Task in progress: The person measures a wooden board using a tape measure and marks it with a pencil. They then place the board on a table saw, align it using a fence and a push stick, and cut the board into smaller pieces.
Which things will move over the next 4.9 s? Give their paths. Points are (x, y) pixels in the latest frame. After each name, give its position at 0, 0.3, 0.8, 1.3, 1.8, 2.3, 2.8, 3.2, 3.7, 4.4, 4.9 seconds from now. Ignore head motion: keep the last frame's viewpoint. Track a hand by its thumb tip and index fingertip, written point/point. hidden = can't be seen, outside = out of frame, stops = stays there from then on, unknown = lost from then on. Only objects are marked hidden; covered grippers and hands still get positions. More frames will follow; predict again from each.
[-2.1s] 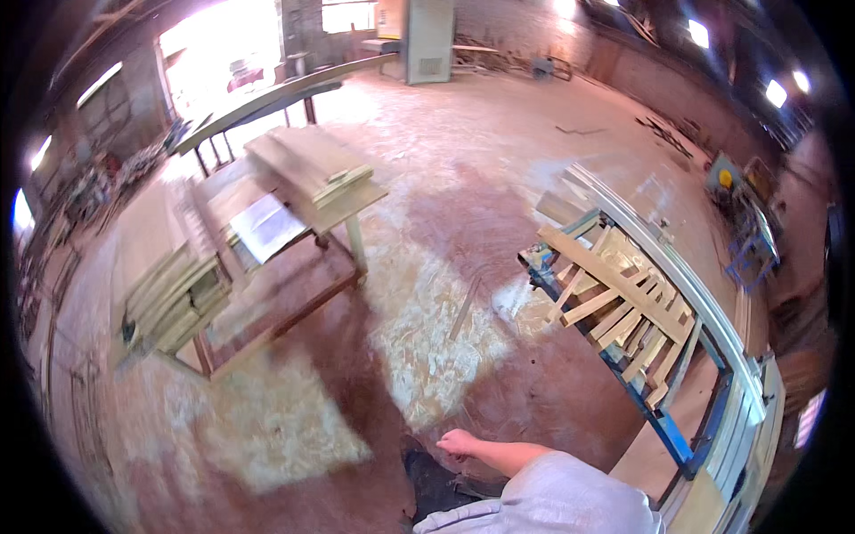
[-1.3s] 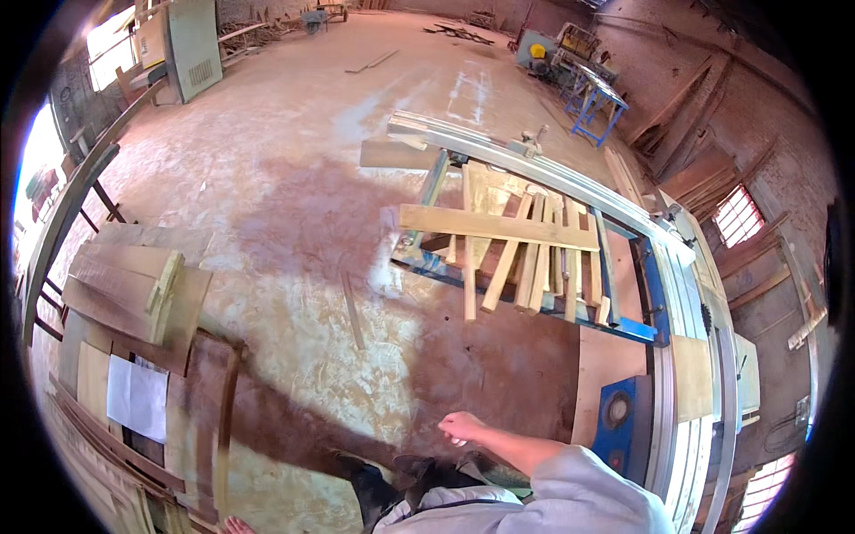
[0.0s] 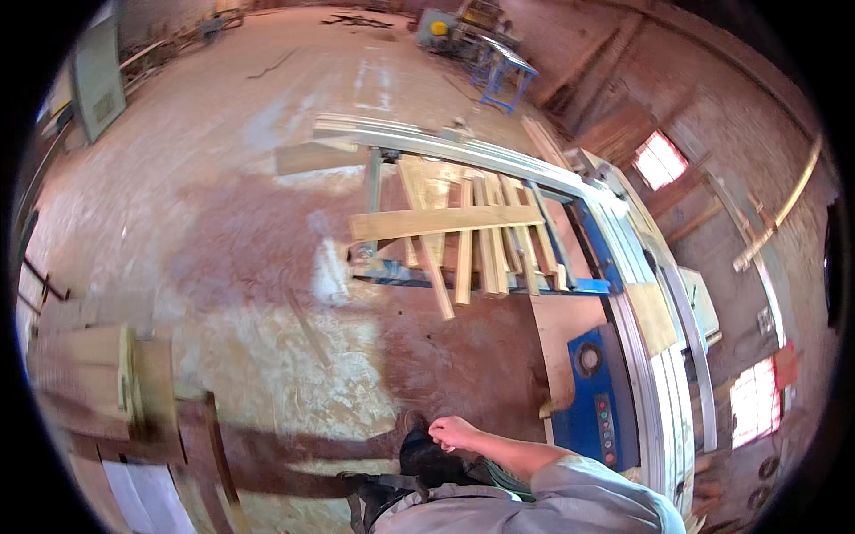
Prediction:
long wooden board: (448, 220) (448, 220) (448, 220) (463, 226) (487, 225) (497, 211) (476, 213) (488, 216) (536, 236) (622, 376) (665, 416)
white cigarette: hidden hidden (363, 279) (415, 213) (419, 206) (431, 205) (442, 205) (451, 204) (467, 220) (603, 330) (660, 385)
left hand: outside/(267, 530) (281, 477)/(278, 472) (394, 308)/(385, 280) (430, 251)/(428, 212) (438, 244)/(429, 219) (468, 209)/(468, 239) (459, 215)/(451, 227) (468, 229)/(462, 223) (479, 255)/(478, 241) (576, 371)/(581, 352) (649, 414)/(653, 401)
right hand: (428, 433)/(427, 437) (448, 404)/(445, 408) (516, 378)/(514, 387) (530, 395)/(524, 403) (523, 401)/(516, 407) (519, 411)/(512, 417) (514, 429)/(506, 434) (511, 429)/(504, 434) (507, 419)/(500, 428) (551, 481)/(545, 479) outside

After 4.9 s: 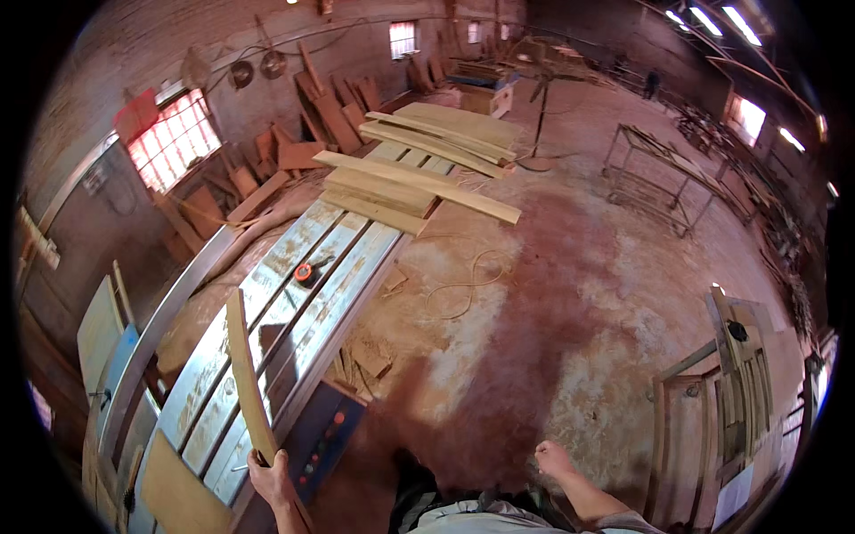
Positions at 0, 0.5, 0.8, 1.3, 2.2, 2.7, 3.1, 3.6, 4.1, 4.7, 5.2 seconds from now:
long wooden board: (254, 407) (245, 293) (245, 313) (247, 344) (247, 344) (247, 344) (247, 344) (247, 344) (247, 344) (247, 344) (253, 366)
orange and black tape measure: (305, 274) (305, 274) (305, 274) (305, 274) (314, 273) (321, 267) (415, 368) (426, 407) (286, 485) (225, 458) (235, 446)
white cigarette: (240, 467) (268, 448) (289, 433) (324, 406) (292, 275) (335, 324) (378, 367) (390, 420) (265, 480) (212, 446) (227, 433)
left hand: (282, 455)/(260, 450) (288, 374)/(266, 360) (360, 369)/(343, 345) (362, 411)/(347, 394) (327, 291)/(309, 271) (321, 276)/(317, 269) (411, 377)/(406, 370) (437, 417)/(416, 409) (299, 486)/(292, 486) (235, 459)/(233, 461) (248, 448)/(242, 450)
right hand: (535, 454)/(535, 452) (527, 481)/(526, 479) (526, 506)/(524, 508) (571, 496)/(567, 501) (579, 476)/(575, 479) (537, 385)/(533, 389) (423, 380)/(415, 385) (435, 412)/(426, 411) (377, 383)/(373, 380) (299, 468)/(309, 466) (310, 467)/(317, 473)

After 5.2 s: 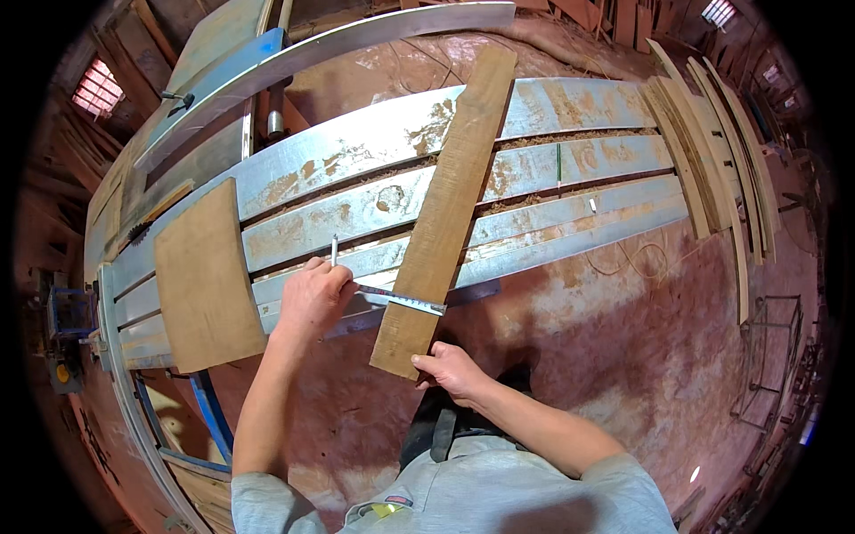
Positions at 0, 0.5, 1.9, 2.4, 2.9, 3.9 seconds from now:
orange and black tape measure: (339, 287) (349, 290) (344, 453) (388, 447) (376, 436) (384, 416)
white cigarette: (334, 250) (337, 253) (307, 429) (346, 436) (351, 431) (357, 408)
left hand: (351, 287)/(341, 287) (353, 290)/(345, 288) (341, 435)/(346, 439) (380, 433)/(379, 436) (385, 427)/(386, 431) (399, 405)/(395, 409)
right hand: (410, 357)/(408, 361) (414, 358)/(413, 364) (479, 187)/(484, 208) (477, 115)/(487, 131) (487, 105)/(501, 121) (488, 105)/(504, 119)

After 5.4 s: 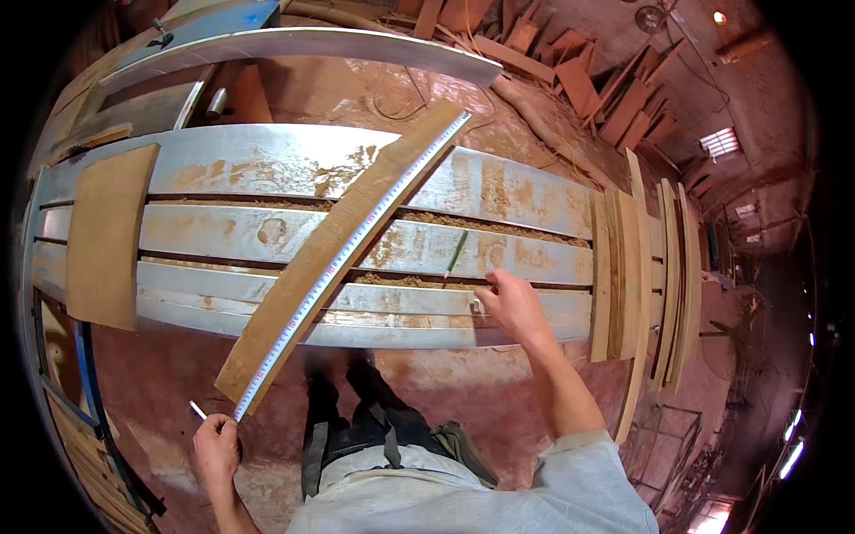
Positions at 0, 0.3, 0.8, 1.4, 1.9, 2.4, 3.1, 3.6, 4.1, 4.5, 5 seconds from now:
small white chalk piece: (477, 307) (475, 297) (456, 269) (409, 245) (403, 242) (389, 243) (367, 244) (362, 244) (359, 243) hidden hidden
right hand: (477, 290)/(489, 277) (477, 307)/(481, 296) (462, 271)/(462, 266) (420, 243)/(420, 240) (414, 239)/(412, 235) (411, 239)/(411, 232) (381, 247)/(377, 242) (375, 247)/(376, 244) (378, 244)/(376, 239) (379, 241)/(378, 239) (373, 248)/(374, 244)

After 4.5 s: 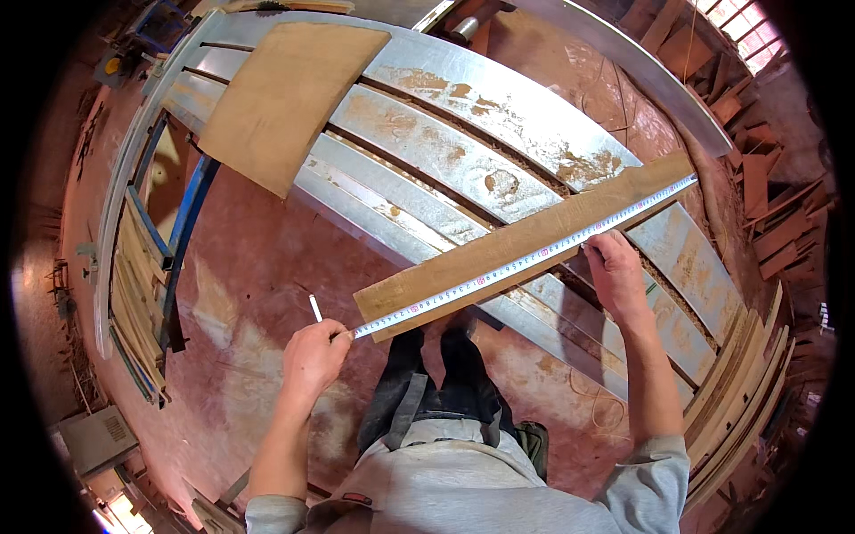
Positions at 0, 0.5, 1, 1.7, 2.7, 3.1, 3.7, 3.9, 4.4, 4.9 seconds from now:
long wooden board: (534, 243) (534, 243) (534, 243) (534, 243) (534, 243) (534, 243) (534, 243) (534, 243) (534, 243) (543, 197)
orange and black tape measure: (338, 340) (327, 331) (311, 308) (305, 340) (348, 374) (415, 375) (502, 371) (511, 381) (596, 377) (637, 357)
white cigarette: (315, 308) (302, 299) (282, 276) (275, 309) (327, 333) (401, 324) (461, 310) (472, 303) (488, 284) (363, 262)
left hand: (348, 335)/(341, 334) (332, 327)/(329, 328) (313, 302)/(310, 307) (307, 329)/(308, 334) (354, 362)/(355, 366) (420, 363)/(417, 366) (503, 355)/(487, 318) (514, 347)/(500, 310) (515, 347)/(517, 293) (400, 313)/(397, 249)
right hand: (588, 249)/(589, 246) (580, 252)/(582, 248) (581, 246)/(586, 248) (572, 221)/(578, 226) (519, 343)/(514, 324) (482, 357)/(465, 358) (481, 373)/(479, 360) (486, 388)/(503, 353) (584, 365)/(592, 344) (622, 349)/(638, 338)

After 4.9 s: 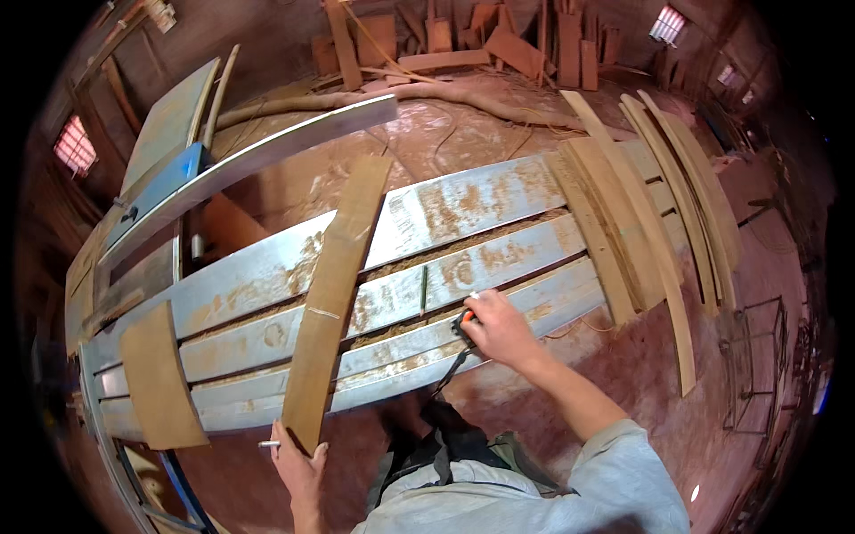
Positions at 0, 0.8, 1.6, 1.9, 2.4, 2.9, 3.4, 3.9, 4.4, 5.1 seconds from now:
long wooden board: (329, 296) (333, 300) (316, 312) (309, 318) (305, 302) (330, 301) (341, 300) (350, 310) (349, 313) (318, 326)
small white chalk piece: (474, 295) (493, 261) stops
white cigarette: (270, 443) (271, 440) (299, 440) (299, 441) (298, 442) (283, 441) (295, 445) (312, 431) (314, 425) (286, 472)
left hand: (324, 450)/(276, 420) (324, 447)/(276, 418) (315, 458)/(327, 436) (305, 460)/(333, 435) (318, 449)/(326, 440) (338, 453)/(303, 423) (350, 444)/(305, 422) (361, 432)/(308, 413) (360, 426)/(309, 407) (338, 468)/(283, 451)
right hand: (466, 326)/(470, 304) (485, 285)/(492, 269) (388, 396)/(389, 381) (383, 402)/(383, 388) (367, 402)/(370, 386) (383, 404)/(386, 390) (394, 406)/(395, 391) (393, 371)/(384, 351) (384, 386)/(376, 345) (376, 390)/(373, 348)

